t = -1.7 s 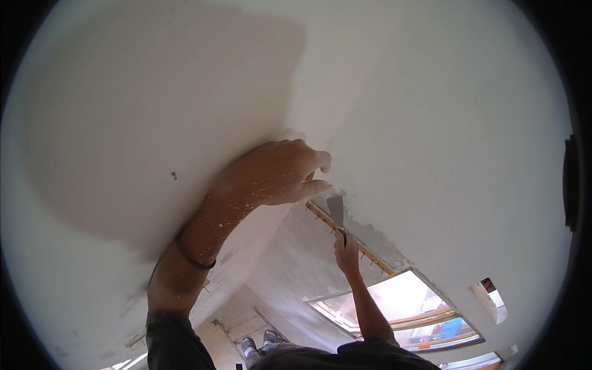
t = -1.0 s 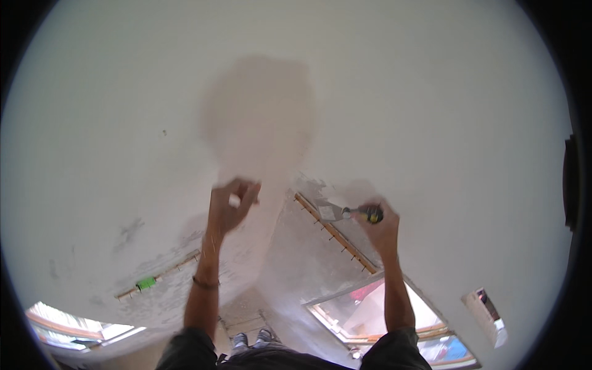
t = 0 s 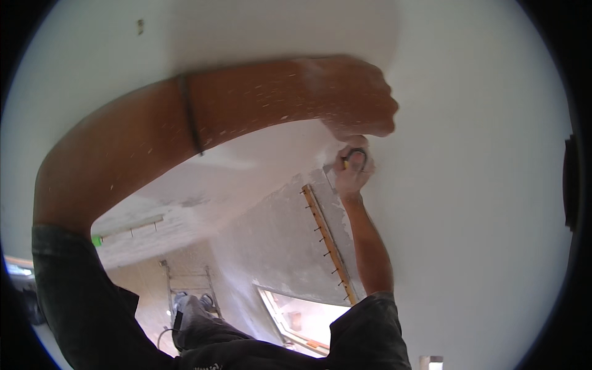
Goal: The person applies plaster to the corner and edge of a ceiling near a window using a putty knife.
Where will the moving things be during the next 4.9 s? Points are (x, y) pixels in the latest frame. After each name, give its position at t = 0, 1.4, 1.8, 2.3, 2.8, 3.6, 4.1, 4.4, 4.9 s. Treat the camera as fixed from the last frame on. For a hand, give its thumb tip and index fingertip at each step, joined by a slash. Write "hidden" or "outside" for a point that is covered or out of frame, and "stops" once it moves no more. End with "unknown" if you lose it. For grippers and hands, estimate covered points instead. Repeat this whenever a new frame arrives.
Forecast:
putty knife with black and yellow handle: (348, 164) (342, 169) (341, 162) (360, 171) (361, 167) (348, 164) (332, 164) (332, 169) (337, 176)
left hand: (360, 131)/(343, 115) (298, 164)/(286, 157) (299, 170)/(286, 160) (304, 181)/(289, 165) (305, 178)/(287, 164) (300, 177)/(280, 166) (303, 179)/(283, 169) stops
right hand: (364, 148)/(350, 151) (342, 161)/(333, 156) (341, 160)/(332, 158) (381, 165)/(359, 159) (380, 163)/(359, 156) (371, 158)/(349, 156) (327, 161)/(321, 164) (324, 158)/(318, 163) (316, 161)/(314, 165)

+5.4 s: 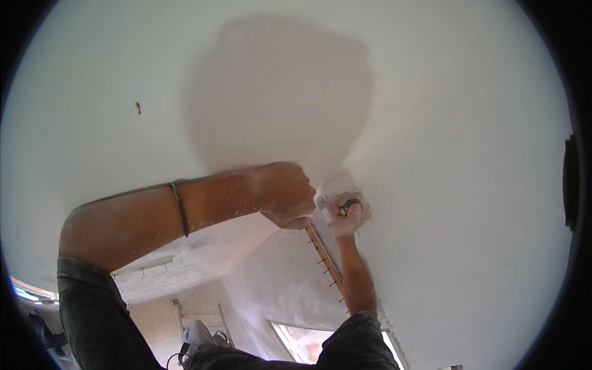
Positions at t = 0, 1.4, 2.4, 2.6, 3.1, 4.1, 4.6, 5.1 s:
putty knife with black and yellow handle: (340, 209) (296, 226) (299, 220) (297, 223) (299, 216) (294, 224) (303, 219) (302, 226)
left hand: (300, 215)/(278, 206) (325, 215)/(320, 196) (317, 198)/(303, 177) (314, 201)/(301, 179) stops
right hand: (360, 207)/(339, 202) (285, 233)/(281, 230) (290, 228)/(279, 228) (288, 225)/(277, 226) (290, 222)/(278, 223) (285, 227)/(272, 233) (293, 227)/(279, 232) (295, 229)/(282, 234)

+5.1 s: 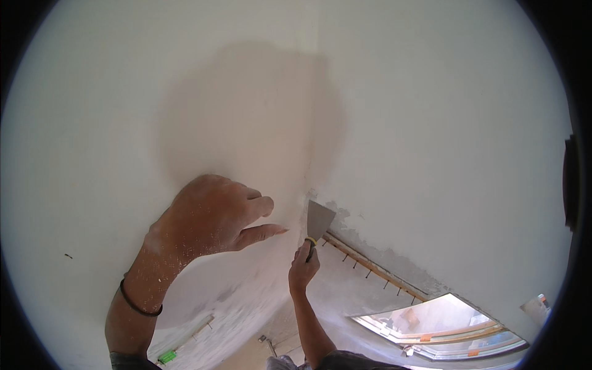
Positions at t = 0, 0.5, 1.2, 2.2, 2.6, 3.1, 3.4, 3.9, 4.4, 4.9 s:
putty knife with black and yellow handle: (314, 233) (312, 232) (326, 236) (361, 227) (363, 236) (355, 221) (352, 220) (358, 207) (354, 212) (332, 236)
left hand: (275, 232)/(250, 219) (285, 227)/(248, 218) (282, 229)/(254, 215) (290, 228)/(260, 211) (296, 229)/(271, 206) (299, 232)/(274, 210) (296, 230)/(268, 210) (304, 232)/(271, 207) (294, 233)/(264, 209) (295, 234)/(268, 208)
right hand: (307, 240)/(298, 251) (306, 238)/(296, 249) (321, 249)/(316, 255) (358, 244)/(367, 236) (362, 252)/(372, 252) (354, 235)/(366, 237) (355, 235)/(367, 235) (360, 219)/(373, 218) (356, 224)/(370, 227) (322, 245)/(322, 254)

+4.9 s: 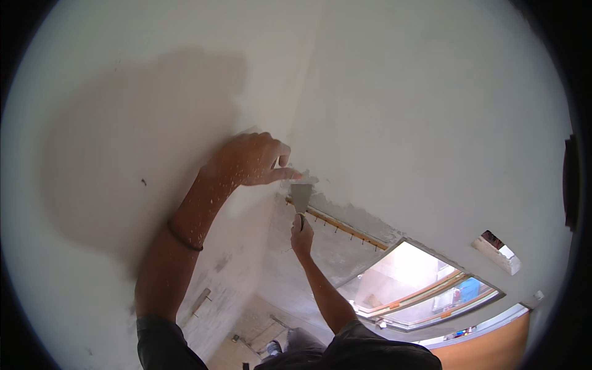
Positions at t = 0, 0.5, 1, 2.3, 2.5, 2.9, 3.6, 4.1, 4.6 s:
putty knife with black and yellow handle: (301, 208) (287, 209) (283, 206) (293, 211) (300, 195) (300, 212) (299, 228) (327, 279) (383, 284)
left hand: (295, 177)/(272, 166) (289, 184)/(265, 171) (284, 185)/(263, 168) (280, 190)/(263, 170) (284, 187)/(263, 171) (283, 186)/(262, 169) (272, 190)/(262, 170) (281, 174)/(265, 166) (291, 193)/(289, 197)
right hand: (294, 216)/(294, 225) (283, 212)/(275, 220) (277, 208)/(270, 218) (290, 210)/(282, 220) (295, 201)/(287, 211) (294, 216)/(287, 224) (293, 232)/(286, 241) (328, 280)/(318, 288) (385, 288)/(371, 287)

